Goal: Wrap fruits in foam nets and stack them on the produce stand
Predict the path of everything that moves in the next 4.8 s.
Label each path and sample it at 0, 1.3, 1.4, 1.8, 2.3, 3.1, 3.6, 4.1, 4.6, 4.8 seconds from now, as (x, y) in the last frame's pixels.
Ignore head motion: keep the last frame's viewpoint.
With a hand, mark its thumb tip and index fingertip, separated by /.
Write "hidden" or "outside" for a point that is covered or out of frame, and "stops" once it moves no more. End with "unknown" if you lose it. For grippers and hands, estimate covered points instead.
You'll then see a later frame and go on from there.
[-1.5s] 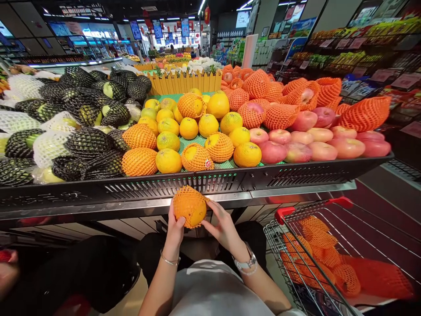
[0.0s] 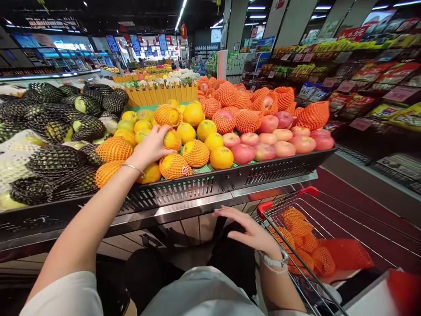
greenish-yellow orange: (145, 154) (145, 154) (145, 154) (145, 154) (145, 154) (145, 154) (145, 154) (145, 154) (132, 136) (125, 127)
orange foam net: hidden hidden (284, 204) (219, 201) (184, 205) (199, 222) (189, 236) (207, 218) (220, 206) (221, 202)
orange foam net: hidden hidden (287, 211) (229, 201) (238, 201) hidden hidden hidden hidden hidden
left hand: (179, 148)/(172, 125) (133, 228)/(140, 225) (137, 228)/(144, 224) (211, 228)/(204, 203) (181, 210)/(174, 206) (187, 238)/(192, 252) (181, 256)/(195, 246) (150, 165)/(149, 152) unknown

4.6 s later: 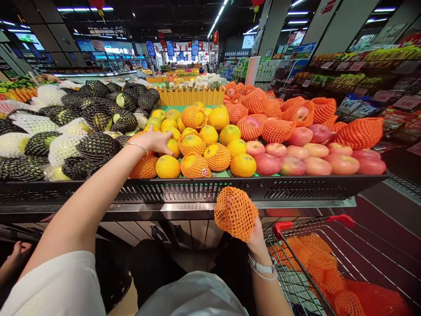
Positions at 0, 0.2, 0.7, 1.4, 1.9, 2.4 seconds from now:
greenish-yellow orange: (161, 131) (157, 122) (179, 204) (183, 213) (187, 214) (181, 217)
orange foam net: (236, 213) (237, 209) (213, 219) (208, 216) (197, 217) (185, 218)
right hand: (233, 224)/(238, 200) (232, 220)/(238, 196) (205, 229)/(210, 200) (199, 225)/(196, 207) (191, 226)/(191, 205) (199, 223)/(194, 215)

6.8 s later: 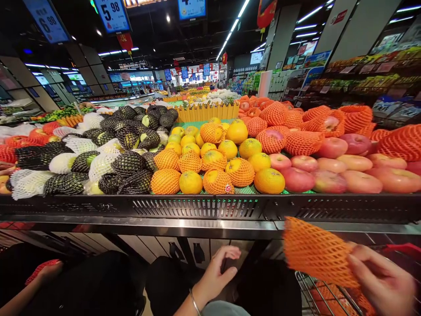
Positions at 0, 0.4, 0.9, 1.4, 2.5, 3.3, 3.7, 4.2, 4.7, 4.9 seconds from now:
orange with a dark spot: (191, 149) (191, 149) (191, 149) (191, 149) hidden (193, 203) (208, 238) (210, 241) stops
orange foam net: hidden (223, 235) (221, 244) (230, 248) (248, 240) (238, 238) (236, 247) (230, 253) (227, 251) (222, 252)
left hand: (235, 268)/(238, 254) (216, 234)/(210, 217) (207, 229)/(215, 223) (218, 232)/(218, 233) unknown

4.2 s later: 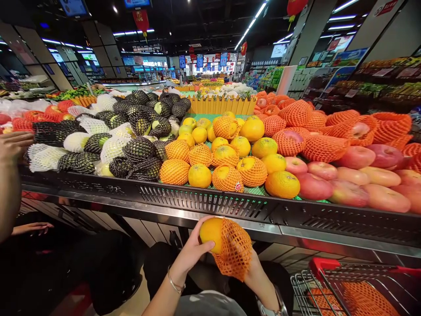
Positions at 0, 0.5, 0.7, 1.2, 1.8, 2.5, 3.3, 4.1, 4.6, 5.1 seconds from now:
orange with a dark spot: (214, 235) (212, 236) (214, 238) (216, 236) (219, 240) (222, 239) (206, 216) (204, 138) stops
orange foam net: (234, 249) (230, 247) (225, 247) (225, 243) (220, 241) (219, 240) (203, 216) (205, 141) stops
left hand: (215, 244)/(213, 218) (209, 237)/(211, 218) (218, 243)/(214, 221) (214, 242)/(207, 212) (204, 233)/(206, 224) (205, 232)/(213, 225) (192, 218)/(197, 199) (209, 148)/(205, 131) (191, 180)/(192, 164) (187, 243)/(189, 243)
right hand: (224, 258)/(220, 238) (228, 255)/(221, 246) (219, 260)/(213, 245) (218, 250)/(219, 229) (233, 251)/(226, 227) (228, 270)/(234, 220) (235, 269)/(243, 225) unknown

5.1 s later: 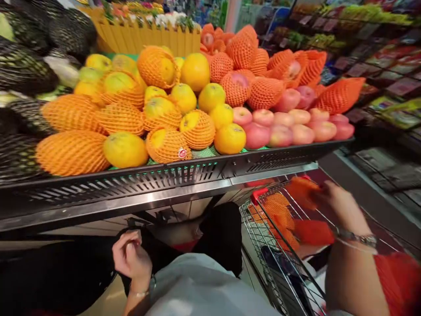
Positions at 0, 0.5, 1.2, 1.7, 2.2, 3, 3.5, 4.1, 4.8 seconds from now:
large yellow orange: (230, 139) (230, 139) (230, 139) (230, 139) (230, 139) (227, 145) (215, 174) (202, 205) (186, 221)
orange foam net: (304, 192) (199, 231) (171, 250) (169, 252) (165, 250) (143, 231) (135, 228) (168, 233) (173, 235)
left hand: (131, 246)/(136, 243) (175, 248)/(171, 226) (148, 239)/(149, 226) (118, 284)/(143, 277) (166, 255)/(165, 247) (130, 228)/(136, 217) (134, 233)/(129, 216) (177, 241)/(181, 225) (193, 240)/(183, 212)
right hand: (318, 188)/(320, 194) (212, 219)/(214, 216) (171, 255)/(163, 256) (177, 252)/(166, 241) (162, 265)/(156, 239) (217, 153)/(228, 125) unknown

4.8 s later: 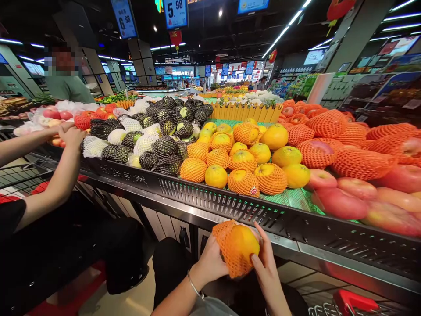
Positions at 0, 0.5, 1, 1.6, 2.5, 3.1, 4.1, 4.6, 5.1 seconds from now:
large yellow orange: (242, 245) (222, 234) (232, 240) (238, 244) (243, 241) (302, 190) (305, 191) stops
orange foam net: (230, 248) (216, 241) (230, 246) (235, 245) (242, 244) (302, 191) (305, 192) stops
left hand: (247, 266)/(243, 235) (218, 231)/(214, 221) (230, 256)/(223, 228) (238, 255)/(230, 233) (246, 263)/(232, 220) (243, 252)/(244, 229) (238, 273)/(240, 253) (237, 269)/(240, 251) (240, 248)/(244, 239)
right hand: (249, 251)/(254, 226) (231, 250)/(233, 252) (260, 248)/(258, 253) (266, 245)/(261, 238) (251, 261)/(257, 227) (298, 200)/(313, 173) unknown

